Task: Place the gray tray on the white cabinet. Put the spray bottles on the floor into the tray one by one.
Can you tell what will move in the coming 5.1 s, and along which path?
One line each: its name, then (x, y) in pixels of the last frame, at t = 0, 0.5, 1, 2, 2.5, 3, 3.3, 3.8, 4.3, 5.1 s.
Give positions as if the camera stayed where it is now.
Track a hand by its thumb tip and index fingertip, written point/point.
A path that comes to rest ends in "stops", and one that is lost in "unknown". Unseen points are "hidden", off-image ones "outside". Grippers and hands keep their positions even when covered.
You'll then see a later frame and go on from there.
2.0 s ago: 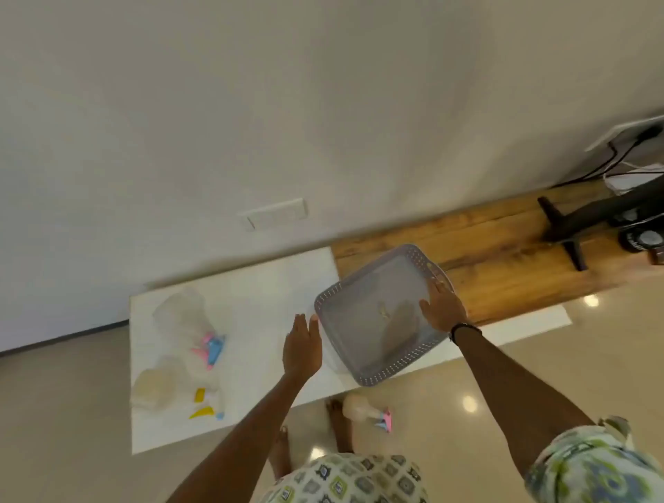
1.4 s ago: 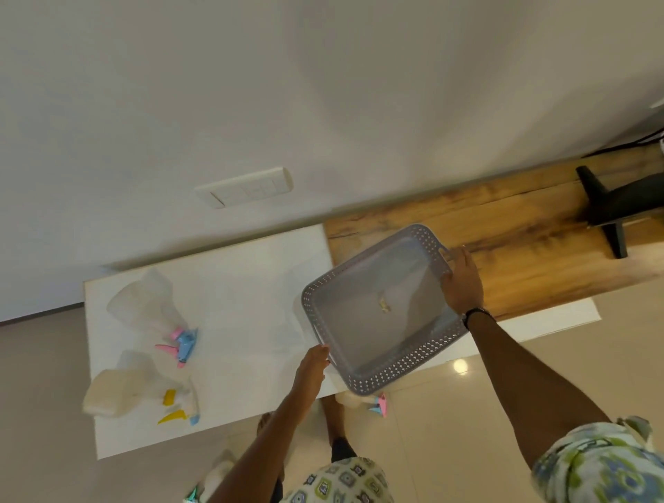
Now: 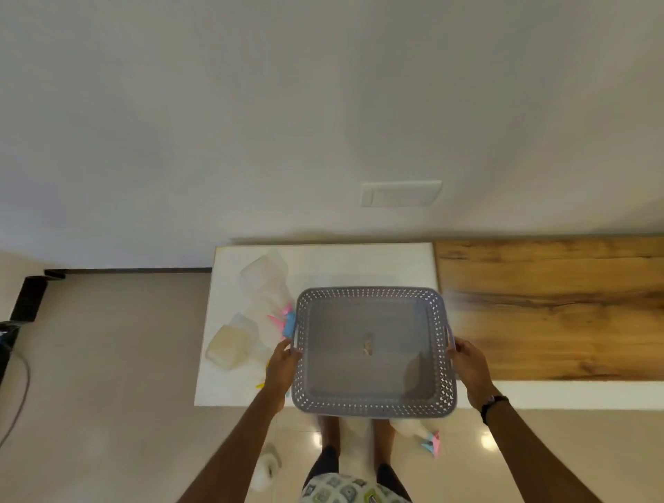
gray perforated plastic tray: (373, 352) (353, 313) (339, 297) stops
spray bottle with yellow trigger and blue nozzle: (237, 349) (237, 349) (237, 349) (238, 367) (308, 343) (386, 270) (386, 260) stops
spray bottle with blue head and pink trigger: (269, 288) (269, 288) (269, 288) (269, 288) (269, 288) (269, 288) (269, 288) (269, 288) (269, 288) (225, 288)
left hand: (301, 350)/(296, 342) (289, 319)/(283, 310) (270, 303)/(269, 292) (266, 385)/(270, 369) (318, 350)/(310, 327) (355, 315)/(351, 291) (347, 318)/(346, 299) (332, 328)/(332, 314) (254, 320)/(245, 313) (230, 288)/(239, 299)
right hand: (444, 352)/(438, 345) (416, 315)/(414, 312) (398, 303)/(402, 295) (311, 386)/(304, 374) (309, 366)/(318, 344) (376, 273)/(388, 266) (379, 262)/(390, 254) (377, 268)/(391, 264) (331, 332)/(339, 313) (301, 311)/(302, 293)

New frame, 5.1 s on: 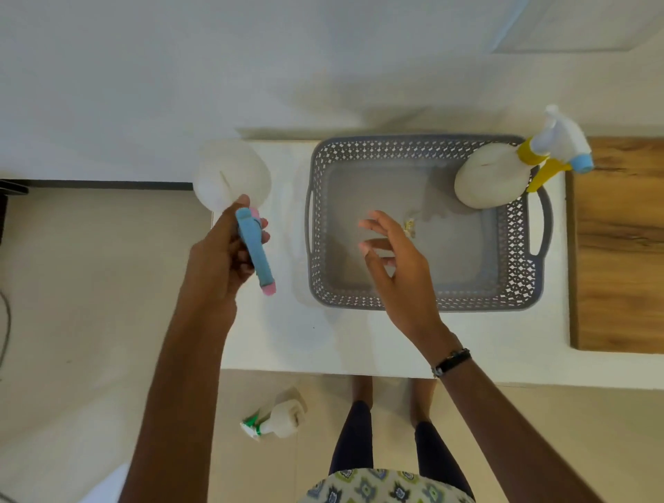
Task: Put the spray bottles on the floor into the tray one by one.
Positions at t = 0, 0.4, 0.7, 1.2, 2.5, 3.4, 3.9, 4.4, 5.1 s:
spray bottle with blue head and pink trigger: (237, 197) (349, 236) (394, 205) (422, 164) (419, 169) stops
spray bottle with pink head and blue trigger: (475, 391) (475, 391) (475, 391) (475, 391) (475, 391) (449, 367) (440, 396) (487, 476) (429, 330)
left hand: (246, 198)/(263, 220) (331, 231)/(362, 243) (387, 206)/(402, 216) (418, 206)/(410, 176) (523, 470)/(535, 470) (452, 406)/(460, 409) (458, 418)/(466, 414) outside/(504, 488) (469, 389)/(461, 345)
right hand: (368, 245)/(368, 214) (347, 239)/(351, 196) (381, 213)/(400, 183) (409, 169)/(433, 163) (568, 459)/(561, 438) (473, 397)/(473, 378) (462, 417)/(461, 399) outside/(508, 486) (479, 417)/(488, 364)

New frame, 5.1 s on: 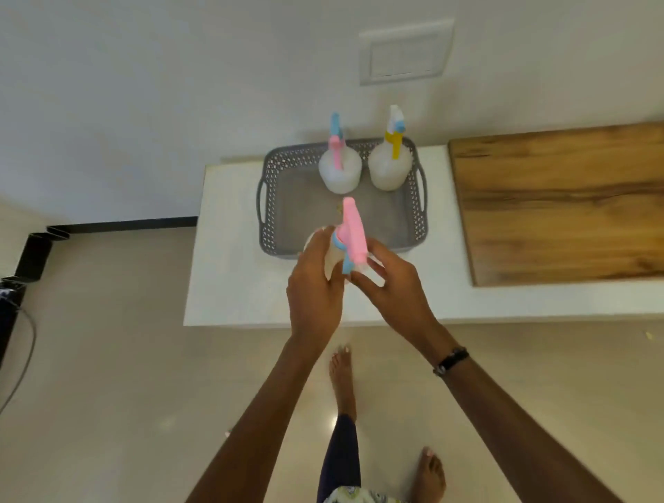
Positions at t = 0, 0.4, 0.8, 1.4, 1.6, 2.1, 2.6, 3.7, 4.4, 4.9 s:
spray bottle with pink head and blue trigger: (334, 249) (296, 189) (293, 173) stops
spray bottle with green trigger: (261, 425) (261, 425) (261, 425) (261, 425) (261, 425) (261, 425) (261, 425) (238, 424) (325, 263) (389, 198)
left hand: (341, 259)/(331, 228) (288, 180)/(280, 170) (286, 168)/(278, 146) (288, 186)/(273, 156) (273, 222)/(266, 205) (239, 387)/(243, 373) (227, 475)/(230, 464) (232, 414)/(233, 423) (335, 260)/(331, 235) (385, 206)/(385, 187)
right hand: (345, 272)/(348, 238) (291, 192)/(294, 167) (294, 178)/(295, 154) (308, 184)/(304, 166) (300, 215)/(298, 203) (291, 374)/(285, 365) (272, 455)/(263, 436) (229, 455)/(253, 411) (318, 266)/(320, 247) (380, 202)/(399, 190)

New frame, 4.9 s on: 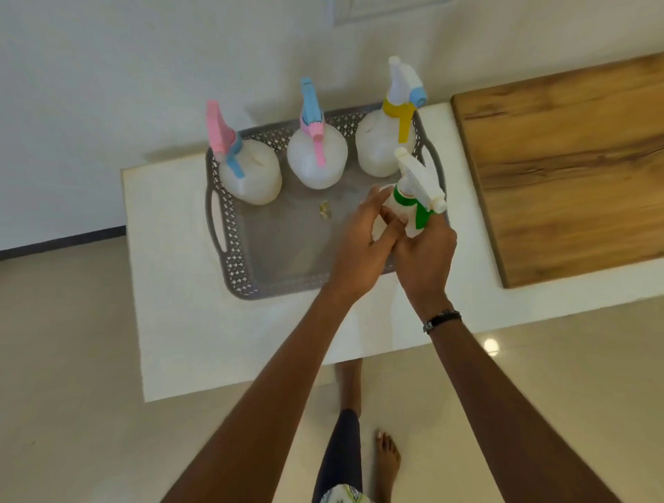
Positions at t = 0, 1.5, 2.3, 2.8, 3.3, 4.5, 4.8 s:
white spray bottle with yellow nozzle: hidden outside outside outside outside (349, 375) (331, 235)
left hand: (400, 218)/(395, 187) (494, 483)/(499, 469) outside outside outside (377, 422)/(372, 361) (342, 235)/(328, 197)
right hand: (389, 210)/(413, 188) (512, 481)/(515, 450) outside outside outside (335, 411)/(353, 365) (322, 233)/(332, 197)

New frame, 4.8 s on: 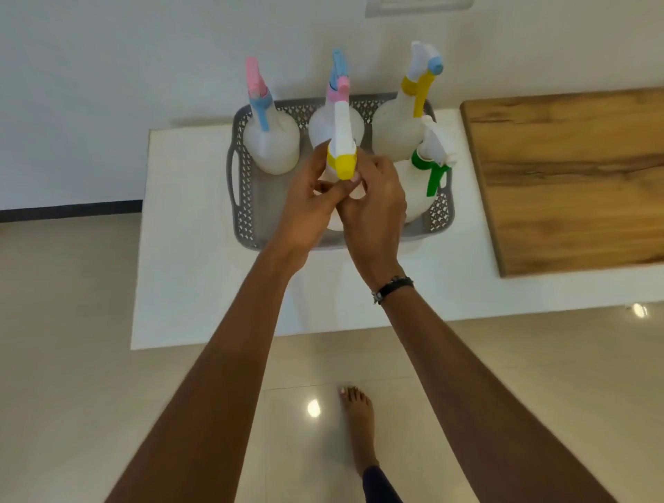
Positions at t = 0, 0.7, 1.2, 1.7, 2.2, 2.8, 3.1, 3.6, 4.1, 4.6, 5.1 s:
white spray bottle with yellow collar and printed body: outside outside outside outside outside outside outside outside outside (301, 424) (267, 202)
left hand: (356, 176)/(347, 143) (355, 185)/(345, 157) (307, 334)/(310, 314) outside outside outside outside outside outside (354, 487)/(303, 426) (284, 225)/(249, 187)
right hand: (336, 178)/(350, 145) (331, 190)/(348, 168) (324, 331)/(330, 303) outside outside outside outside outside outside (288, 451)/(298, 431) (256, 201)/(260, 172)

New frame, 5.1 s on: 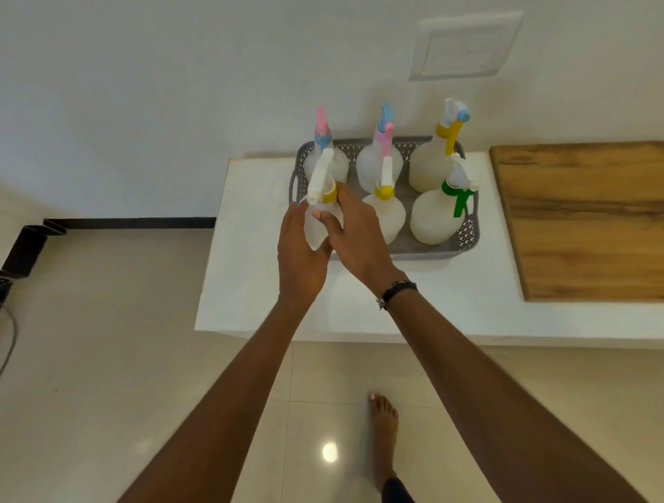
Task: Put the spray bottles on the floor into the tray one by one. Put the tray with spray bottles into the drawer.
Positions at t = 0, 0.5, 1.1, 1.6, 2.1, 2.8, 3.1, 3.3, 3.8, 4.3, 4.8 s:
gray perforated plastic tray: (384, 197) (384, 197) (384, 197) (380, 200) (378, 241) (379, 252) stops
white spray bottle with yellow collar and printed body: (323, 213) (323, 214) (320, 269) stops
left hand: (336, 230)/(312, 200) (325, 214)/(303, 197) (303, 229)/(282, 212) (293, 243)/(284, 217) (287, 292)/(280, 265) (289, 305)/(276, 275) (243, 338)/(233, 333) (211, 329)/(190, 327) (214, 318)/(206, 317) (207, 322)/(203, 327) (207, 337)/(199, 339)
right hand: (318, 208)/(322, 187) (326, 207)/(328, 187) (404, 247)/(397, 236) (477, 224)/(477, 210) (477, 277)/(485, 256) (479, 291)/(484, 279) (472, 347)/(461, 340) (397, 363)/(390, 350) (350, 355)/(343, 339) (337, 355)/(330, 341) (334, 366)/(326, 354)

